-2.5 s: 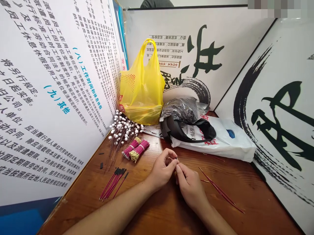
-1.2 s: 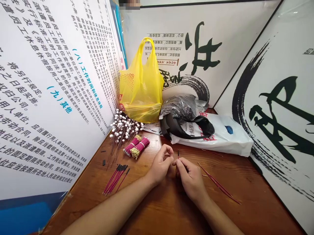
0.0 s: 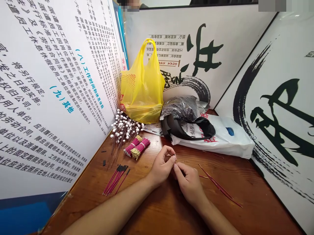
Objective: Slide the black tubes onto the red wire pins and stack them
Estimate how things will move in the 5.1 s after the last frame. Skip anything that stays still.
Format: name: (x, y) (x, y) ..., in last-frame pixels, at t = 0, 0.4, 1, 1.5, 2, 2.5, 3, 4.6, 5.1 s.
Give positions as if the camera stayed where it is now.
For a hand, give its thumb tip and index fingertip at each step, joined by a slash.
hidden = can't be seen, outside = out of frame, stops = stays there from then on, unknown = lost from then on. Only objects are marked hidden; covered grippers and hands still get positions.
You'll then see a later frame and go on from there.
red wire with metal pins: hidden hidden hidden (173, 163) (161, 165) (162, 165) (164, 167) hidden hidden
left hand: (178, 156)/(174, 156) (178, 157)/(174, 155) (184, 165)/(180, 167) (175, 170)/(170, 173) (163, 170)/(159, 177) (164, 172)/(160, 178) (165, 175)/(161, 179) unknown
right hand: (173, 165)/(176, 178) (173, 165)/(176, 178) (185, 159)/(181, 169) (184, 159)/(176, 159) (179, 163)/(173, 166) (176, 163)/(173, 169) (176, 164)/(173, 170) unknown

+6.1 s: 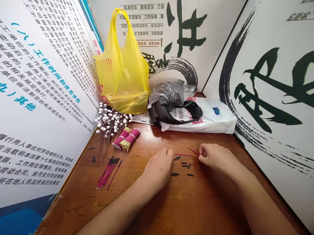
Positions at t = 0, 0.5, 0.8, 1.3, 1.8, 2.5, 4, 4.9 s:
red wire with metal pins: (198, 154) (197, 154) (196, 153) (200, 140) (170, 145) (165, 151) stops
small black tube: hidden hidden hidden (168, 154) (164, 147) (163, 147) (164, 147) hidden
left hand: (166, 161)/(171, 163) (168, 160)/(170, 161) (169, 158)/(171, 159) (168, 152)/(169, 152) (164, 144)/(162, 144) (164, 142)/(161, 143) (164, 143)/(161, 145) (167, 147)/(164, 147)
right hand: (204, 156)/(204, 158) (199, 151)/(199, 152) (200, 153)/(200, 155) (201, 143)/(202, 144) (173, 146)/(173, 150) (167, 153)/(165, 156) (166, 155)/(167, 158) (165, 152)/(166, 155)

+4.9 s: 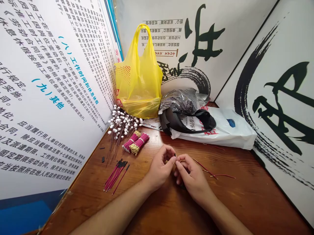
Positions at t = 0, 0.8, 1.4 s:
right hand: (175, 162)/(175, 165) (174, 165)/(178, 178) (173, 168)/(174, 179)

